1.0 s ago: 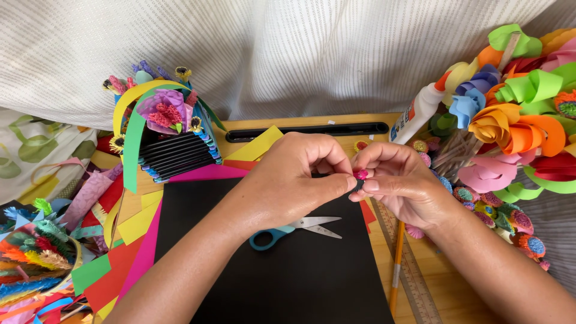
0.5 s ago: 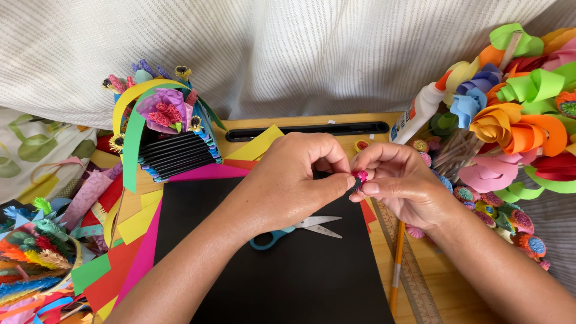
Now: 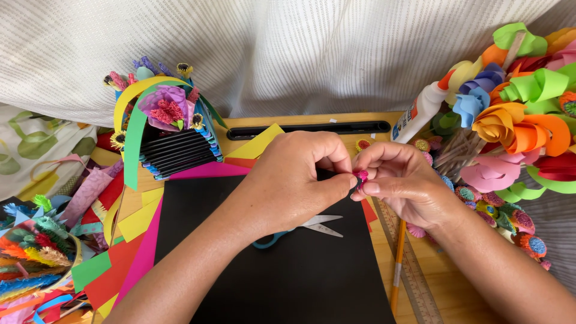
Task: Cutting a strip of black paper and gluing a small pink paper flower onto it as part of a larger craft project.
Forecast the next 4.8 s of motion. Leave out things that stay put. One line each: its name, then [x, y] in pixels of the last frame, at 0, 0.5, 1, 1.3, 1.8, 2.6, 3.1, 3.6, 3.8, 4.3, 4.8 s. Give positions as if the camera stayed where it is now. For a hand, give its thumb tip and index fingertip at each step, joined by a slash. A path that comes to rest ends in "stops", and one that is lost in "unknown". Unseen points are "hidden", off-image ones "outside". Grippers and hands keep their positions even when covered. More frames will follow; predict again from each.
small pink paper flower: [361, 176] [362, 174] [363, 173] [363, 171] [365, 170] [366, 172] [366, 171] [366, 168] [368, 168] [367, 167] [364, 153]
black paper strip: [327, 173] [329, 172] [330, 174] [331, 173] [331, 173] [333, 172] [333, 171] [332, 166] [331, 165] [334, 165] [330, 162]
left hand: [349, 181]/[347, 187] [347, 179]/[346, 182] [354, 179]/[348, 182] [354, 176]/[348, 180] [347, 174]/[347, 180] [350, 172]/[348, 174] [349, 173]/[346, 174] [354, 166]/[345, 162] [353, 168]/[355, 159] [361, 169]/[365, 167] [361, 156]/[356, 154]
right hand: [365, 188]/[359, 171] [361, 191]/[359, 169] [361, 186]/[359, 169] [361, 183]/[359, 169] [365, 181]/[362, 167] [365, 183]/[362, 170] [368, 183]/[361, 167] [370, 177]/[360, 158] [372, 177]/[370, 153] [373, 175]/[375, 165] [376, 168]/[370, 150]

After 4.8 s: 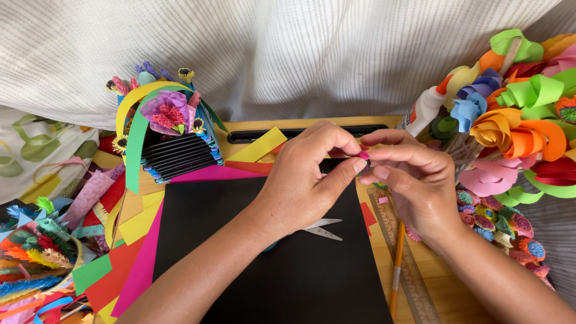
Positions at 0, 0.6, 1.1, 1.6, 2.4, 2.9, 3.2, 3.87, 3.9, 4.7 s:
small pink paper flower: [364, 157] [358, 149] [357, 156] [352, 160] [354, 161] [353, 169] [354, 172] [360, 179] [361, 179] [371, 182]
black paper strip: [330, 165] [330, 160] [332, 167] [330, 170] [331, 176] [329, 174] [331, 175] [334, 174] [334, 174] hidden
left hand: [361, 159]/[356, 157] [354, 148]/[349, 150] [352, 155]/[348, 157] [352, 165]/[348, 159] [351, 171]/[345, 169] [344, 169]/[338, 171] [345, 171]/[338, 172] [355, 171]/[345, 173] [354, 171]/[345, 172] [370, 175]/[352, 174]
right hand: [376, 171]/[370, 154] [371, 174]/[362, 146] [376, 160]/[361, 151] [359, 160]/[356, 153] [358, 159]/[357, 153] [356, 163]/[354, 157] [358, 166]/[356, 160] [367, 174]/[358, 169] [368, 174]/[358, 169] [372, 187]/[368, 177]

